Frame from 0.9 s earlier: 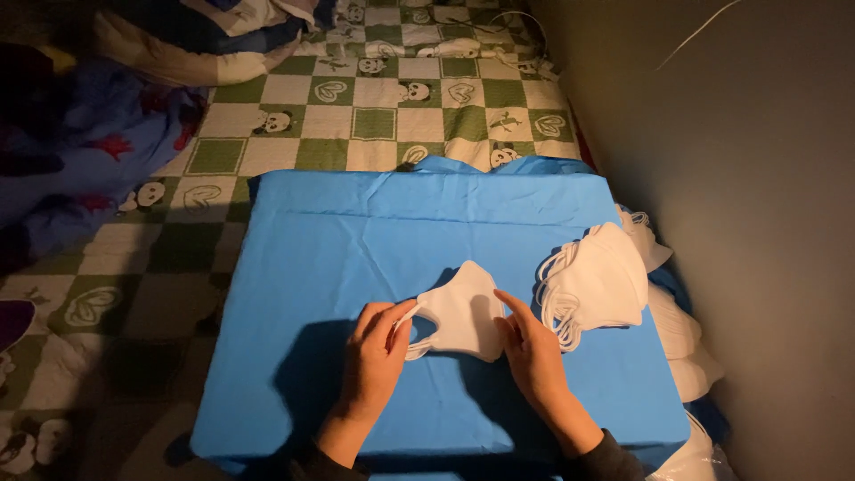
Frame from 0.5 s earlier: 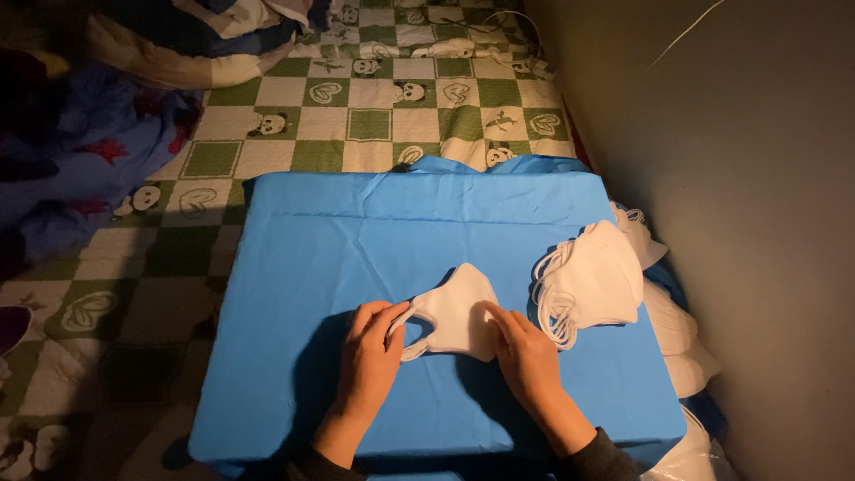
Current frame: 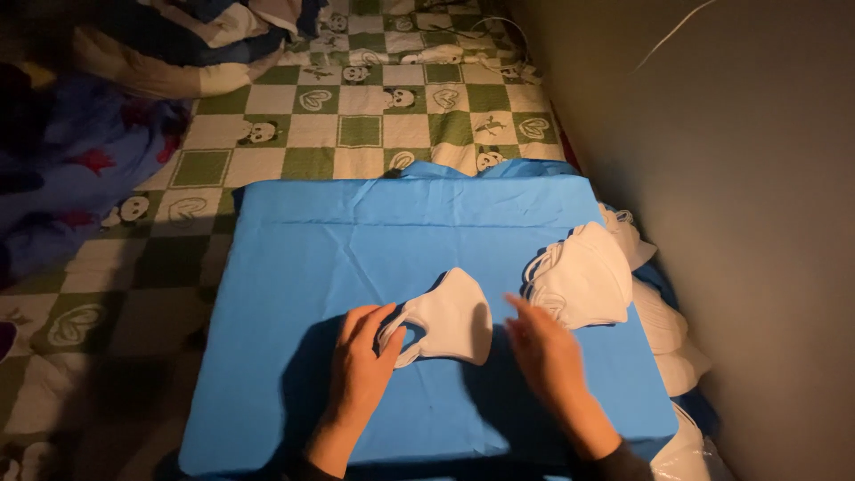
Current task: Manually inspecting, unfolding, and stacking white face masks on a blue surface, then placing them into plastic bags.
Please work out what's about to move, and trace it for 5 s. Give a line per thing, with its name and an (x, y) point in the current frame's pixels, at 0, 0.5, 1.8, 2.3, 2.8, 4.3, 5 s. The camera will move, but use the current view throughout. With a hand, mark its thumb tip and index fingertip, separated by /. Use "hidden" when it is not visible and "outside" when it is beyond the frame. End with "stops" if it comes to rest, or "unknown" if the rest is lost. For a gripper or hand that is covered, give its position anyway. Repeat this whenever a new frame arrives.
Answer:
white face mask: (586, 275) (582, 272) (452, 315) (448, 317) (448, 316) (449, 317) hidden
white face mask: hidden hidden (586, 275) (586, 275) (586, 275) (591, 272) (458, 322)
left hand: (400, 332)/(392, 307) (395, 328)/(387, 302) (393, 328)/(389, 299) (396, 329)/(401, 307) (391, 329)/(396, 307) (398, 328)/(391, 301) (409, 348)/(411, 313)
right hand: (513, 327)/(510, 296) (594, 294)/(618, 272) (502, 337)/(498, 299) (491, 337)/(485, 304) (489, 337)/(476, 315) (616, 289)/(626, 283) (494, 341)/(500, 299)

